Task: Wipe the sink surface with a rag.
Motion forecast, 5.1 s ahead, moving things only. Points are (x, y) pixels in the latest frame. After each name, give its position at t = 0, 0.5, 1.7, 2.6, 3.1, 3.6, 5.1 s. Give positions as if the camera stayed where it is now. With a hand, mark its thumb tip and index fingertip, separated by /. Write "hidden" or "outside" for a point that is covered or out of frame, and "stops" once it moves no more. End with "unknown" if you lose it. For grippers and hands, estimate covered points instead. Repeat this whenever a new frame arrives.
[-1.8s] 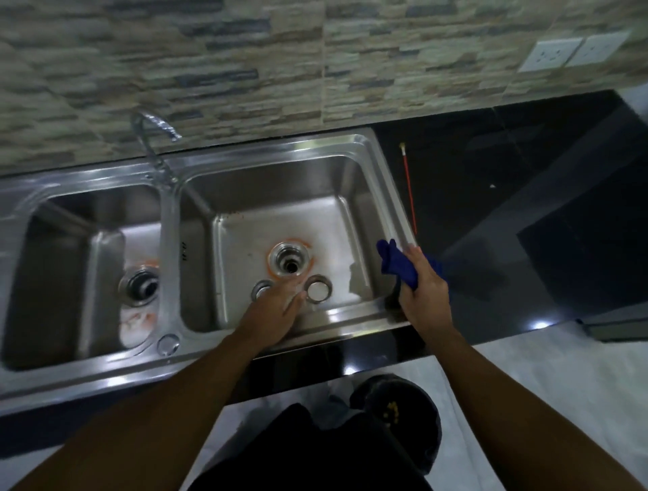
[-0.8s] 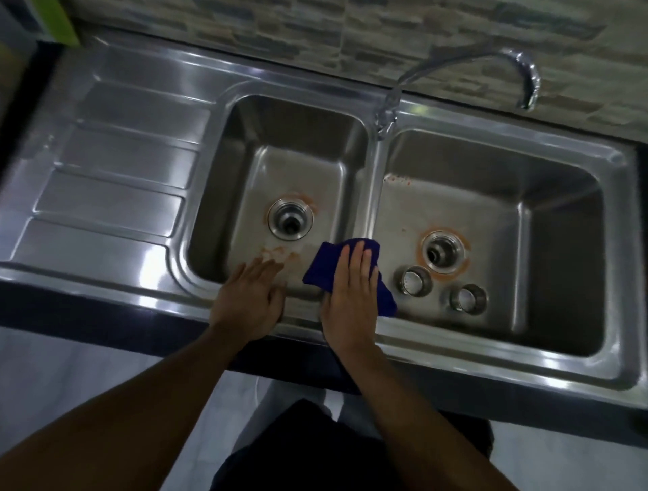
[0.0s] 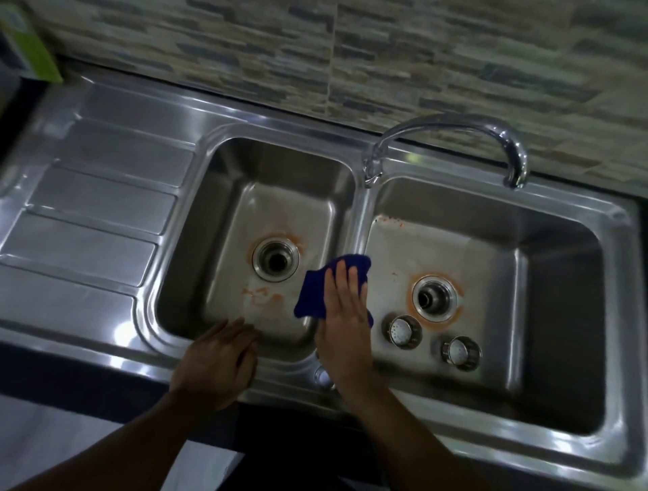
dark blue rag: (329, 289) (345, 216) (221, 131) (193, 157) (142, 335) (277, 366) (262, 210)
left hand: (251, 352)/(254, 340) (250, 344)/(257, 324) (177, 233)/(184, 205) (112, 275)/(115, 243) (95, 298)/(102, 265) (149, 320)/(149, 274) (188, 199)/(197, 179)
right hand: (323, 318)/(336, 269) (346, 243)/(345, 201) (222, 160)/(208, 115) (190, 182)/(186, 143) (167, 359)/(129, 324) (294, 389)/(264, 366) (247, 215)/(262, 193)

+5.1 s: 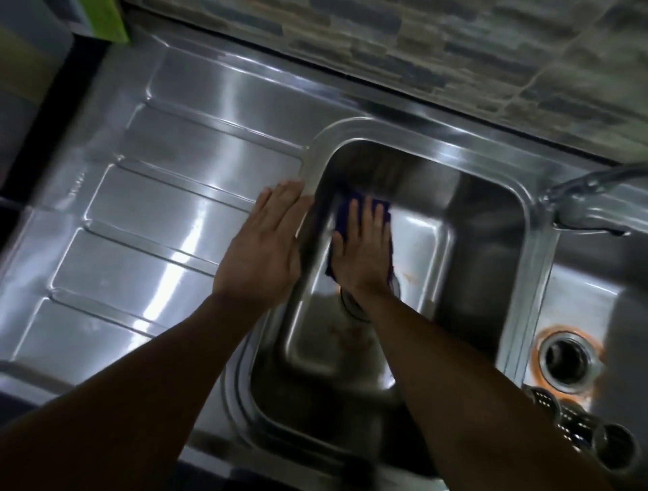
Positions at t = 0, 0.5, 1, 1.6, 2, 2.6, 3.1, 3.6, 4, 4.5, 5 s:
dark blue rag: (359, 228) (418, 250) (329, 275) (412, 268) (325, 275) (391, 339) (419, 261) (412, 394) (516, 471) (546, 257) (532, 392)
left hand: (296, 229)/(306, 198) (289, 230)/(305, 195) (291, 230)/(305, 192) (287, 230)/(305, 192) (292, 233)/(305, 193) (291, 231)/(304, 192) (291, 232)/(304, 195) (314, 305)/(311, 254) (432, 471)/(412, 408) (439, 465)/(428, 415) (424, 426)/(418, 373)
right hand: (340, 234)/(360, 206) (400, 258)/(428, 237) (313, 301)/(314, 263) (389, 283)/(419, 258) (312, 311)/(313, 270) (385, 362)/(383, 322) (409, 288)/(416, 246) (416, 421)/(403, 388) outside/(520, 461) (534, 291)/(556, 250) (524, 423)/(541, 375)

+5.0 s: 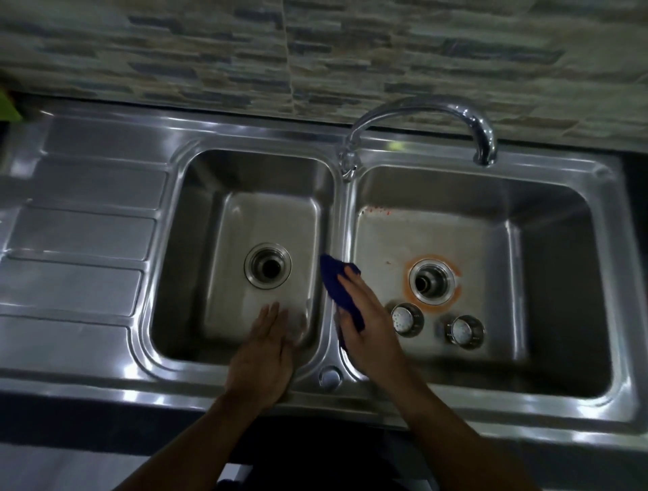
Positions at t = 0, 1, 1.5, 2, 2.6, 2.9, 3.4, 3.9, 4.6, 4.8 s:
dark blue rag: (340, 285) (535, 171) (405, 167) (594, 182) (621, 352) (582, 371) (361, 340) (395, 291) (377, 221) (442, 225)
left hand: (288, 336)/(284, 303) (368, 242)/(360, 214) (362, 249)/(363, 221) (383, 248)/(371, 212) (367, 336)/(353, 296) (334, 358)/(329, 315) (328, 362)/(327, 317) (348, 258)/(341, 222) (364, 237)/(355, 205) (363, 238)/(356, 205)
right hand: (342, 309)/(341, 272) (520, 213)/(532, 164) (404, 194)/(397, 153) (556, 220)/(594, 175) (593, 382)/(623, 342) (554, 396)/(583, 365) (358, 374)/(368, 333) (404, 320)/(402, 284) (375, 252)/(366, 219) (433, 250)/(432, 223)

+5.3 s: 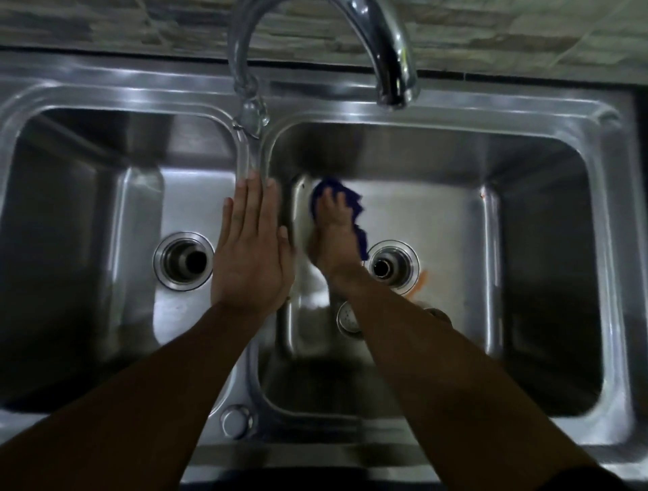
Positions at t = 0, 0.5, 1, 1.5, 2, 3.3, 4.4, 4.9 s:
dark blue rag: (337, 210) (479, 218) (389, 174) (445, 182) (425, 193) (478, 217) (471, 253) (459, 328)
metal drain strainer cup: (437, 319) (437, 319) (437, 319) (437, 319) (437, 319) (439, 330) (417, 364) (417, 362)
left hand: (278, 225)/(263, 181) (278, 228)/(264, 182) (277, 229)/(268, 185) (276, 229)/(270, 185) (277, 230)/(272, 187) (432, 352)/(450, 298) (440, 394)/(417, 331) (438, 391)/(416, 332)
right hand: (314, 229)/(323, 194) (457, 230)/(479, 204) (377, 171)/(409, 168) (430, 198)/(460, 166) (400, 213)/(414, 184) (462, 250)/(462, 211) (471, 283)/(451, 254) (459, 342)/(447, 291)

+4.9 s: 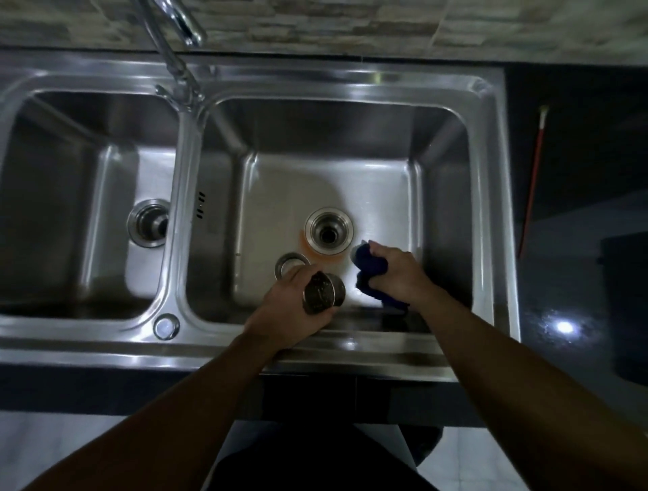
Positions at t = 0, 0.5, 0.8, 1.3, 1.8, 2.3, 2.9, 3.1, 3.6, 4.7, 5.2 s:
dark blue rag: (375, 274) (376, 267) (386, 242) (391, 281) (396, 277) (387, 277) (334, 261) (294, 272) (283, 253) (352, 267) (357, 260)
metal drain strainer cup: (323, 292) (354, 241) (363, 243) (359, 198) (375, 187) (368, 187) stops
metal drain strainer cup: (292, 267) (292, 267) (292, 267) (292, 267) (295, 268) (297, 270) (297, 260) (279, 251) (268, 239) (280, 179) (273, 182)
left hand: (334, 312)/(322, 267) (356, 248)/(349, 227) (358, 234)/(365, 234) (372, 205)/(362, 187) (382, 201)/(375, 165) (327, 284)/(304, 248) (298, 262)/(293, 237) (277, 252)/(280, 234) (267, 240)/(270, 226) (293, 194)/(278, 162) (239, 176)/(243, 160)
right hand: (372, 284)/(367, 245) (374, 283)/(378, 231) (387, 268)/(388, 216) (402, 304)/(396, 266) (397, 297)/(397, 258) (403, 298)/(394, 261) (345, 272)/(337, 233) (286, 278)/(285, 225) (289, 285)/(276, 223) (353, 281)/(350, 236) (364, 278)/(364, 239)

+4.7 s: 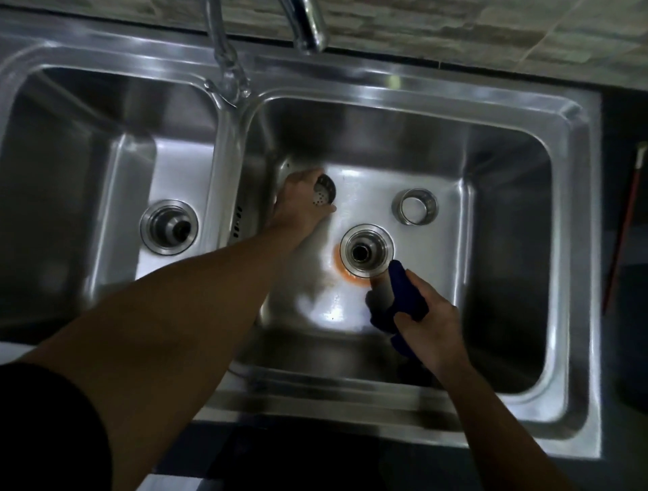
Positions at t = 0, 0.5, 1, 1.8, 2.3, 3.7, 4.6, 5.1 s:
dark blue rag: (403, 304) (400, 289) (371, 277) (415, 292) (305, 281) (294, 306) (519, 418) outside
left hand: (334, 209)/(319, 171) (289, 193)/(292, 173) (265, 204)/(258, 172) (262, 203)/(261, 180) (257, 203)/(260, 179) (255, 228)/(265, 193) (548, 410)/(544, 411) outside
right hand: (402, 318)/(403, 268) (407, 310)/(408, 266) (365, 293)/(352, 262) (423, 316)/(399, 293) (295, 313)/(268, 287) (291, 326)/(294, 284) (547, 427)/(558, 379) outside

